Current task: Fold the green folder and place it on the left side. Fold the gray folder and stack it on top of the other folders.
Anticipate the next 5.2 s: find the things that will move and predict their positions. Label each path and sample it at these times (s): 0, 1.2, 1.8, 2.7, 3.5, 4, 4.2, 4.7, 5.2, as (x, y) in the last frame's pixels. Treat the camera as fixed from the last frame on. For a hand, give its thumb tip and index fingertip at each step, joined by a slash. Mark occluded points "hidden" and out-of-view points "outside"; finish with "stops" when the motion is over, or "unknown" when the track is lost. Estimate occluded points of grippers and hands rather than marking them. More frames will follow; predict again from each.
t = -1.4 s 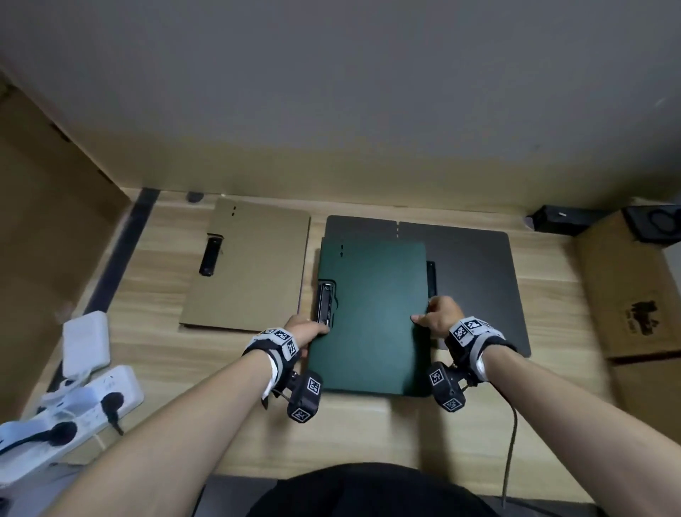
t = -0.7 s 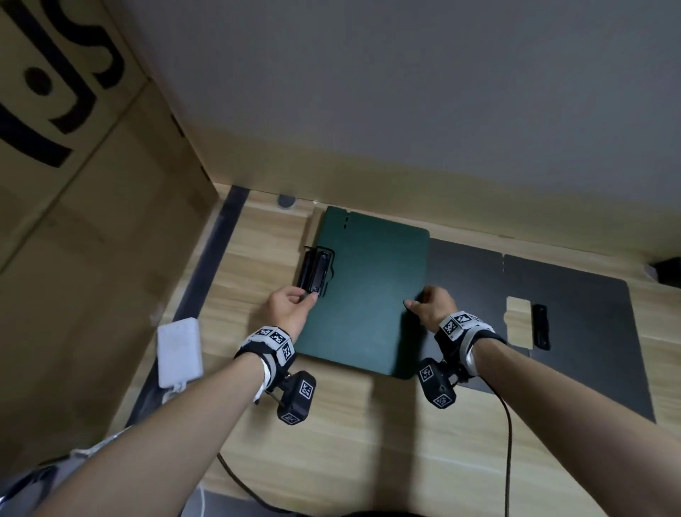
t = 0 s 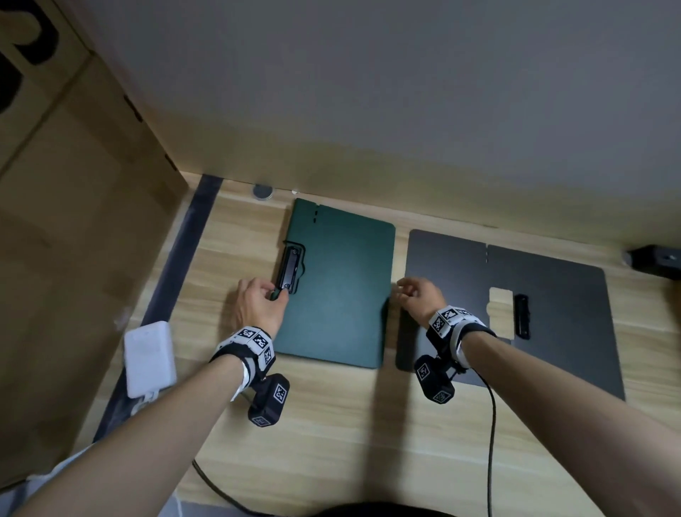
gray folder: (511, 316) (461, 322) (461, 325) (453, 314) (466, 306) (448, 316) (446, 317) (410, 286) (335, 279)
left hand: (284, 289)/(274, 287) (422, 353)/(400, 331) (430, 359)/(421, 338) (431, 317)/(421, 307) (529, 316)/(536, 323) (460, 364)/(445, 350) (463, 366)/(456, 361) (405, 327)/(390, 311) (293, 315)/(271, 292)
right hand: (399, 296)/(398, 288) (539, 378)/(536, 347) (539, 400)/(553, 352) (513, 389)/(529, 339) (628, 322)/(595, 337) (561, 372)/(560, 357) (554, 368)/(550, 355) (480, 338)/(480, 325) (382, 316)/(391, 305)

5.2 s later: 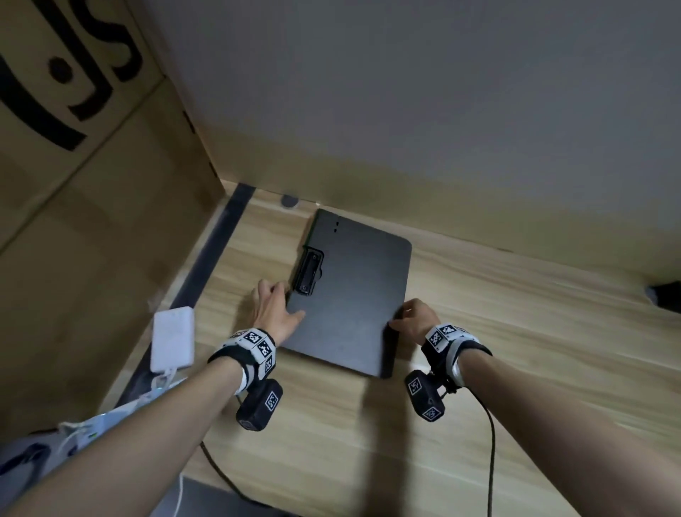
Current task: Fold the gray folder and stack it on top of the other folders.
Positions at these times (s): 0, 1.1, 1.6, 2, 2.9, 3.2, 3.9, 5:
gray folder: (350, 292) (379, 343) (416, 386) (431, 403) (538, 353) (547, 372) (605, 377) (595, 362)
stack of tan, blue and brown folders: hidden hidden hidden hidden (571, 265) (581, 286) (633, 313) (614, 305)
left hand: (305, 312)/(287, 289) (348, 354)/(315, 323) (383, 400)/(350, 369) (394, 410)/(361, 374) (498, 346)/(473, 292) (511, 364)/(495, 309) (576, 343)/(525, 268) (530, 262)/(546, 243)
right hand: (390, 324)/(399, 315) (413, 360)/(415, 361) (451, 402)/(461, 395) (472, 429)/(474, 399) (584, 383)/(601, 355) (590, 394)/(603, 370) outside outside

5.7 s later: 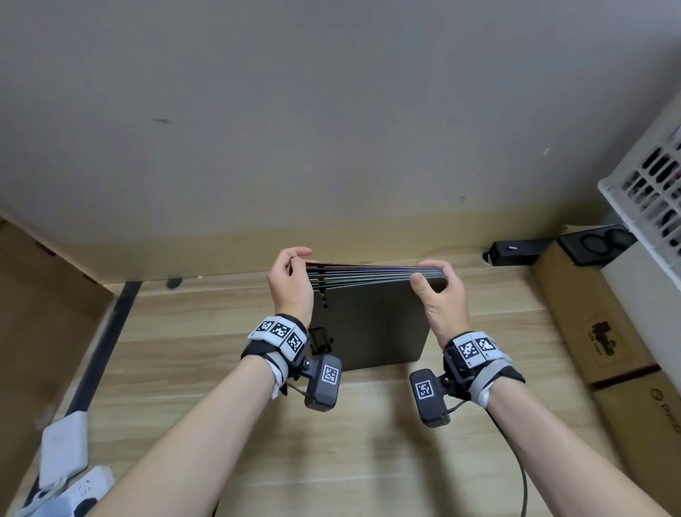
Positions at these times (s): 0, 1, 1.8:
gray folder: (369, 323) (350, 319) (179, 338)
stack of tan, blue and brown folders: (370, 271) (345, 257) hidden
left hand: (295, 261)/(311, 253) (298, 338)/(292, 312) (131, 331)/(136, 330)
right hand: (410, 271)/(417, 268) (383, 323)/(389, 304) (198, 317)/(222, 301)

